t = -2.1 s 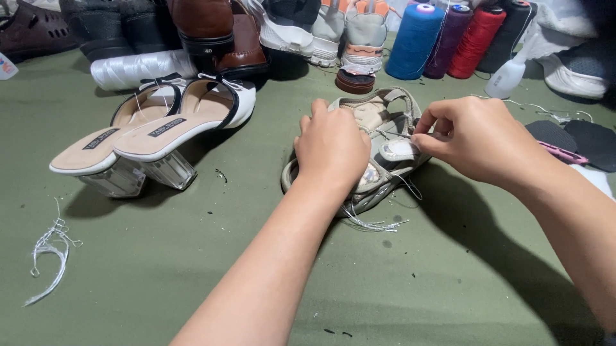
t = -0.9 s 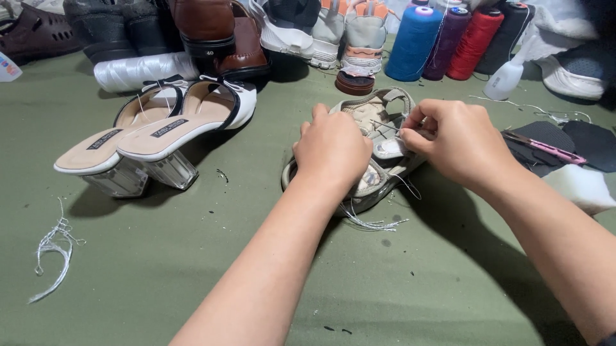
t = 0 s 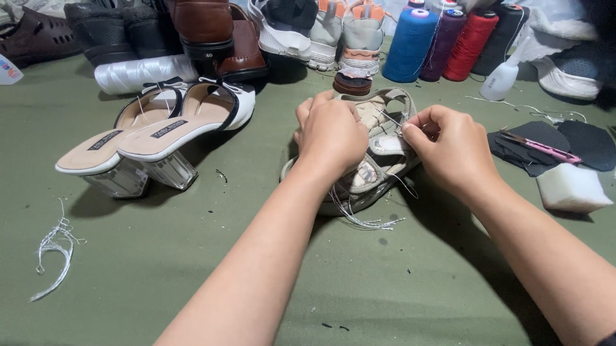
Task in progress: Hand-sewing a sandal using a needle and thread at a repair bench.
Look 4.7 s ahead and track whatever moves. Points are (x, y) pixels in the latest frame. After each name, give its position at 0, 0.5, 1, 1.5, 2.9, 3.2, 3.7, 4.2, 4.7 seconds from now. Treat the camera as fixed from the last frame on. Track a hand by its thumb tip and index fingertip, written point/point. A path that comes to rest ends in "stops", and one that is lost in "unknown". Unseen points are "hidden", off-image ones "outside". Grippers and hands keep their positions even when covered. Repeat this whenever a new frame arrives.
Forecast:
beige strap sandal: (369, 161) (365, 159) (365, 158) (366, 156) (359, 157) (365, 158) (380, 156) (331, 143) (357, 162)
wooden-handled awl: (399, 125) (397, 124) (419, 130) (413, 129) (406, 126) (522, 78) (477, 209) stops
white sewing thread: (373, 111) (371, 100) (371, 102) (378, 88) (367, 102) (412, 72) (399, 90) (386, 106) (374, 122)
left hand: (357, 127)/(358, 128) (372, 85)/(376, 104) (368, 87)/(366, 101) (397, 39)/(395, 52) (357, 78)/(368, 81) (362, 88)/(366, 93) (376, 120)/(369, 125) (414, 194)/(388, 184) (370, 116)/(315, 107)
right hand: (408, 129)/(410, 130) (405, 131)/(406, 132) (409, 129)/(409, 131) (403, 128)/(403, 137) (405, 124)/(399, 131) (504, 39)/(493, 45) (456, 120)/(454, 117) (392, 141)/(388, 144) (381, 125)/(378, 129)

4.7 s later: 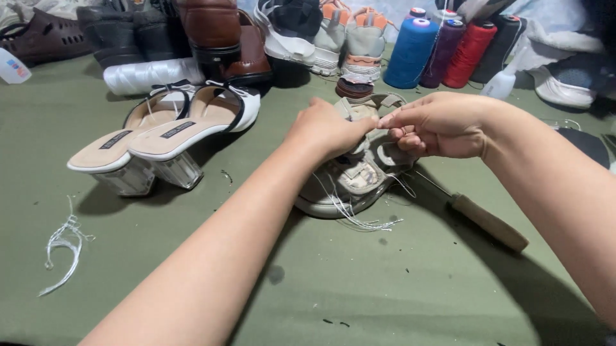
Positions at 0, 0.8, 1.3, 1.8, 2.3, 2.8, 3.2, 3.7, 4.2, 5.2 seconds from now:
beige strap sandal: (361, 163) (375, 169) (388, 171) (383, 173) (387, 171) (377, 162) (381, 160) (379, 161) (383, 163) (390, 172)
wooden-handled awl: (474, 213) (474, 213) (474, 213) (499, 197) (511, 203) (527, 211) (545, 219) stops
white sewing thread: (378, 125) (408, 122) (401, 134) (382, 111) (376, 100) (436, 90) (459, 94) (438, 81) (433, 57) (390, 115)
left hand: (375, 119)/(320, 110) (358, 134)/(327, 86) (397, 127)/(401, 133) (379, 93)/(397, 96) (369, 87)/(396, 89) (393, 208)/(317, 103) (372, 221)/(343, 110) (405, 195)/(380, 164) (384, 206)/(378, 173) (396, 103)/(404, 110)
right hand: (385, 128)/(382, 132) (415, 113)/(416, 140) (509, 121)/(480, 123) (495, 204)/(493, 192) (459, 150)/(444, 129) (445, 85)/(414, 108) (462, 102)/(426, 128) (430, 92)/(420, 133) (428, 59)/(414, 101) (394, 137)/(395, 129)

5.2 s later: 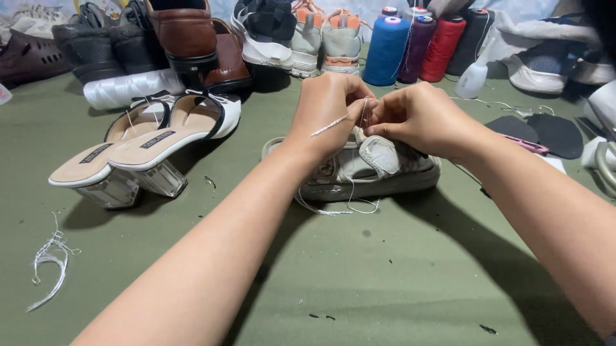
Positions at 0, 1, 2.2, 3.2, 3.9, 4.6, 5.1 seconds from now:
white sewing thread: (364, 113) (386, 95) (365, 109) (373, 127) (382, 124) (381, 139) (379, 130)
left hand: (369, 102)/(376, 108) (374, 122)/(363, 124) (363, 117)/(364, 106) (368, 131)/(367, 137) (358, 123)/(360, 124) (345, 153)/(342, 160) (342, 144)/(347, 142)
right hand: (370, 135)/(370, 127) (356, 57)/(366, 64) (374, 130)/(380, 140) (385, 130)/(386, 135) (406, 128)/(405, 133) (402, 132)/(410, 136) (426, 155)/(401, 161)

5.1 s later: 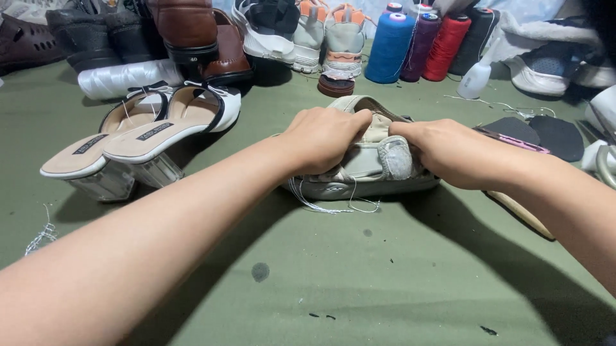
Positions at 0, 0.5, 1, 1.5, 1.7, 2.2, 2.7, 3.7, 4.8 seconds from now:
white sewing thread: (381, 123) (379, 121) (380, 115) (373, 110) (365, 115) (380, 82) (378, 96) (372, 121) (397, 120)
left hand: (343, 137)/(349, 135) (357, 117)/(358, 131) (350, 132)/(350, 133) (348, 130)/(348, 130) (351, 124)/(349, 126) (388, 48)/(379, 44) (382, 127)/(376, 89) (368, 123)/(364, 129) (349, 131)/(355, 139)
right hand: (428, 150)/(403, 155) (415, 140)/(388, 139) (404, 105)/(405, 121) (393, 90)/(382, 85) (380, 103)/(371, 96) (366, 116)/(366, 117) (377, 104)/(379, 110) (387, 142)/(376, 133) (421, 103)/(420, 120)

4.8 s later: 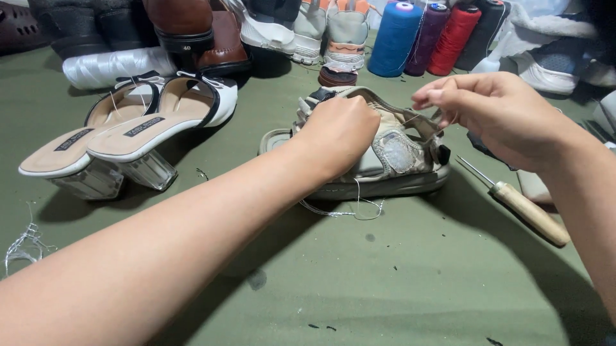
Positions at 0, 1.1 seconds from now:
white sewing thread: (404, 115) (385, 133)
right hand: (431, 98)/(430, 115) (410, 150)/(402, 150)

